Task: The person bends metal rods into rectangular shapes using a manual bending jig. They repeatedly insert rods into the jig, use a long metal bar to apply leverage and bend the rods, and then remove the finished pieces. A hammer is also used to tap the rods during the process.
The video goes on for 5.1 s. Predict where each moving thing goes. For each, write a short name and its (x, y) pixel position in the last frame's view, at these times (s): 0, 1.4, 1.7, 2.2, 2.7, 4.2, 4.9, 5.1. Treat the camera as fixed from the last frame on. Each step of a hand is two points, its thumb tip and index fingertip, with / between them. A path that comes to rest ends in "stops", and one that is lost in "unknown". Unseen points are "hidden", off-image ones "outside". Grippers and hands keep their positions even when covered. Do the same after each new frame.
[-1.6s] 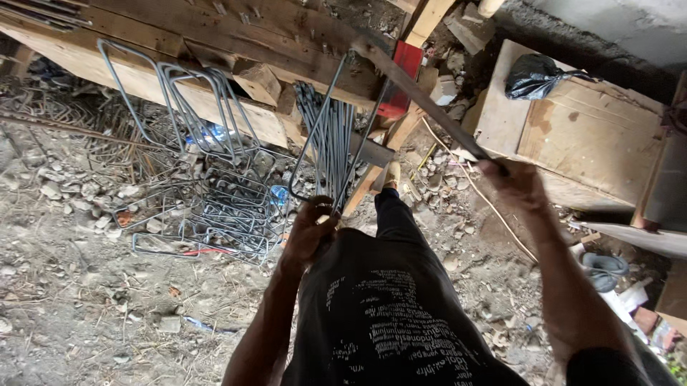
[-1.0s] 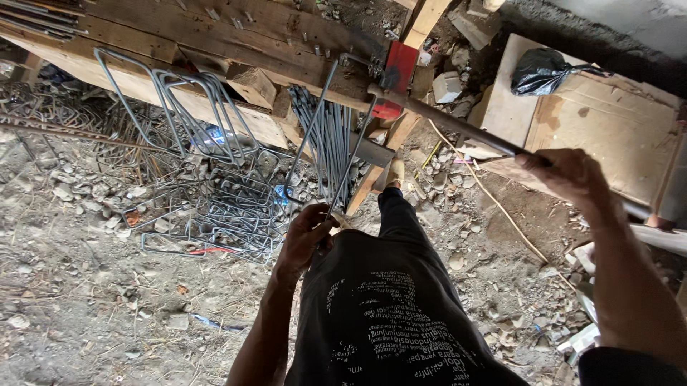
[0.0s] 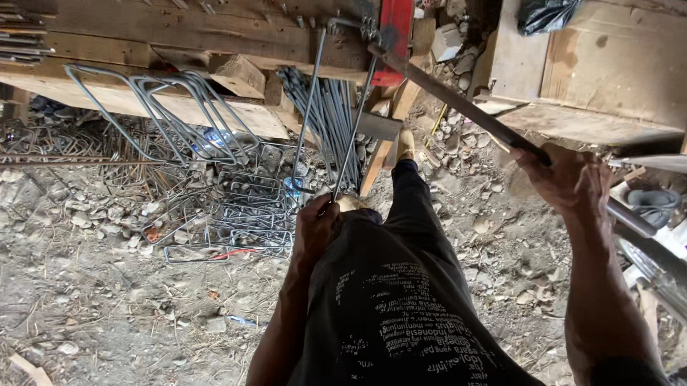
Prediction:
long metal bending bar: (505, 134) outside outside outside outside outside outside outside
bent rectangular rebar stirrup: (335, 109) (413, 120) outside outside outside outside outside (376, 4)
left hand: (336, 207)/(342, 208) (404, 175)/(439, 120) outside unknown
right hand: (519, 153)/(536, 163) (465, 69)/(471, 59) outside outside outside outside outside (490, 34)/(486, 36)

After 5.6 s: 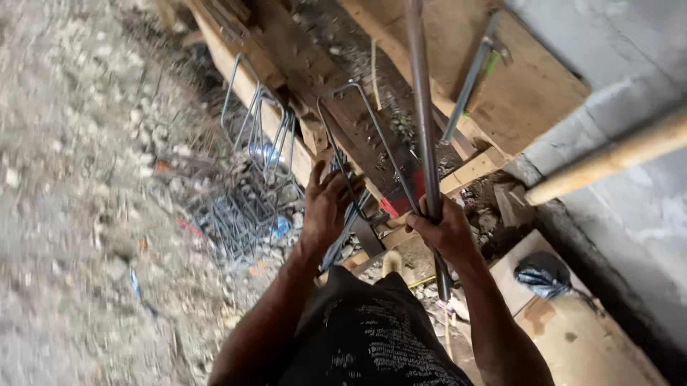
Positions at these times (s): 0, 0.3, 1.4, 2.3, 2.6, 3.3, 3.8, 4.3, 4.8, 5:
long metal bending bar: (426, 139) (413, 126) (407, 154) (487, 169) (491, 181) (481, 139) (489, 147) (488, 130) (490, 148) (493, 157)
left hand: (345, 178)/(326, 158) (354, 167)/(345, 149) (352, 173)/(336, 164) (374, 210)/(370, 215) (437, 213)/(438, 221) (433, 211)/(429, 219) (428, 216)/(424, 223) stops
right hand: (407, 215)/(419, 214) (421, 199)/(432, 199) (421, 200)/(435, 195) (489, 217)/(500, 225) (492, 214)/(500, 226) (506, 163)/(522, 175) (507, 149)/(519, 146) (503, 136)/(503, 125) (510, 153)/(515, 144) (510, 156)/(521, 149)

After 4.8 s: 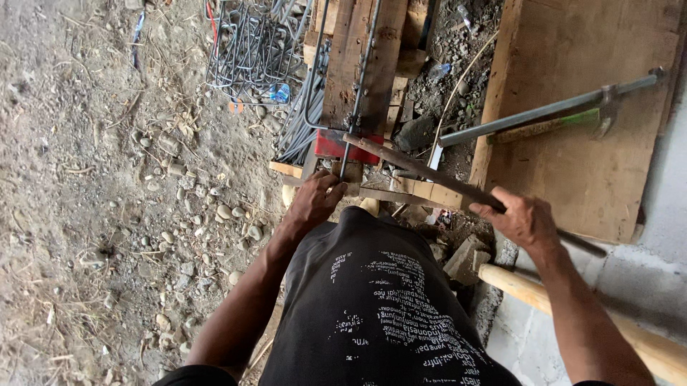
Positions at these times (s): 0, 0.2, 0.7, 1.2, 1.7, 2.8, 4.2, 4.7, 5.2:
long metal bending bar: (467, 191) (458, 199) (457, 204) (459, 207) (467, 211) (352, 250) (314, 261) (283, 256) (294, 268)
bent rectangular rebar stirrup: (340, 59) (340, 59) (341, 63) (339, 64) (336, 71) (332, 60) (345, 50) (341, 55) (339, 45)
left hand: (345, 186)/(339, 194) (347, 187)/(340, 191) (347, 188)/(340, 193) (341, 190)/(328, 190) (316, 153)/(322, 121) (301, 144)/(312, 124) (292, 135)/(308, 124) (300, 128)/(312, 122) (287, 127)/(308, 121)
right hand: (474, 211)/(493, 211) (468, 213)/(488, 219) (463, 216)/(488, 224) (457, 218)/(476, 228) (459, 217)/(480, 229) (334, 263)/(344, 289) (302, 260)/(307, 280) (270, 248)/(261, 276) (282, 258)/(287, 284)

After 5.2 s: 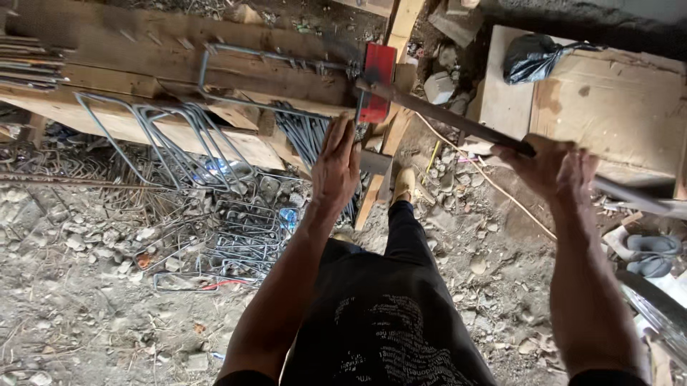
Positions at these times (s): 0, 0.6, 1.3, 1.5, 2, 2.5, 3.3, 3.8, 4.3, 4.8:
long metal bending bar: (505, 140) (506, 123) (418, 18) outside (398, 39) (330, 43) (327, 67) (332, 63) (345, 51) (342, 60)
bent rectangular rebar stirrup: (279, 86) (277, 87) outside outside (333, 138) (313, 144) (316, 155) (310, 156) (310, 155) (317, 164)
left hand: (356, 148)/(352, 122) (349, 150)/(333, 124) outside outside (272, 223)/(278, 207) (283, 229)/(284, 222) (289, 235)/(291, 223) (293, 228)/(293, 216) (291, 234)/(293, 222) (290, 236)/(292, 224)
right hand: (497, 149)/(519, 152) (510, 134)/(531, 133) (444, 67)/(456, 89) (444, 31)/(427, 61) (410, 97)/(418, 103) (364, 74)/(383, 78) (368, 85)/(378, 81) (373, 71)/(395, 71) (364, 35)/(394, 19) (353, 37)/(377, 23)

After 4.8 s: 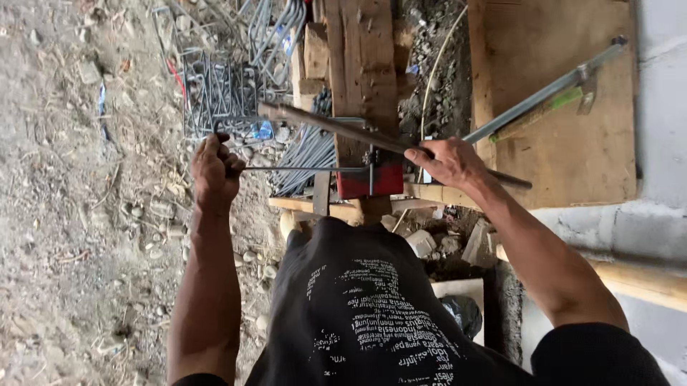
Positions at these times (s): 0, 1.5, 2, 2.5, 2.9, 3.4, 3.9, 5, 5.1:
long metal bending bar: (392, 146) (518, 193) (515, 214) (508, 218) (502, 220) (455, 260) (429, 274) (324, 309) (321, 307)
left hand: (213, 135)/(225, 134) (216, 129)/(230, 130) (215, 129)/(229, 129) (218, 123)/(232, 126) (219, 120)/(231, 119) (217, 111)/(228, 110) (227, 114)/(234, 118) (242, 177)/(247, 178) (246, 209)/(257, 210)
right hand: (411, 151)/(433, 170) (523, 206)/(541, 201) (513, 228)/(540, 227) (506, 231)/(526, 237) (502, 229)/(526, 237) (456, 265)/(475, 267) (420, 285)/(444, 300) (301, 327)/(311, 325) (303, 329)/(305, 330)

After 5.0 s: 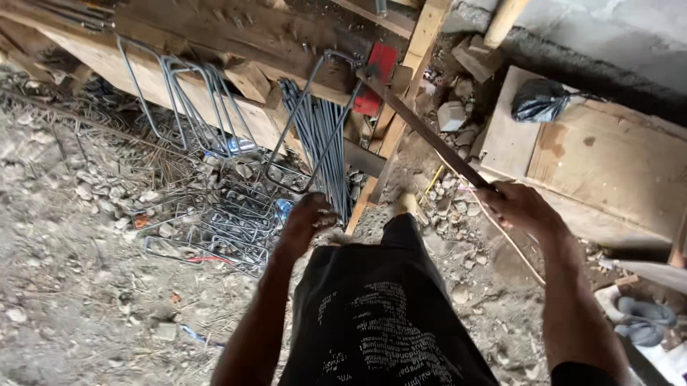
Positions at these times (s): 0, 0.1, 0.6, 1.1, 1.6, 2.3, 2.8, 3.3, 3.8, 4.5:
long metal bending bar: (472, 177) (470, 180) (463, 187) (416, 219) (432, 208) (471, 146) (467, 136) (430, 168) (444, 142) outside
bent rectangular rebar stirrup: (313, 121) (313, 121) (313, 121) (313, 121) (313, 121) (306, 77) (343, 23) (336, 145) (311, 137) (299, 120)
left hand: (321, 198)/(324, 199) (351, 203)/(356, 202) (439, 156)/(441, 154) (400, 168)/(406, 178) (353, 195)/(356, 187) (260, 115)/(265, 119) (315, 24)/outside (329, 207)/(319, 195) (311, 215)/(300, 206) (339, 184)/(321, 179)
right hand: (481, 201)/(483, 198) (483, 201)/(484, 206) (485, 212)/(481, 218) (404, 249)/(418, 260) (436, 240)/(443, 254) (501, 190)/(507, 199) (521, 164)/(526, 165) (452, 197)/(457, 198) (468, 188)/(482, 196) outside

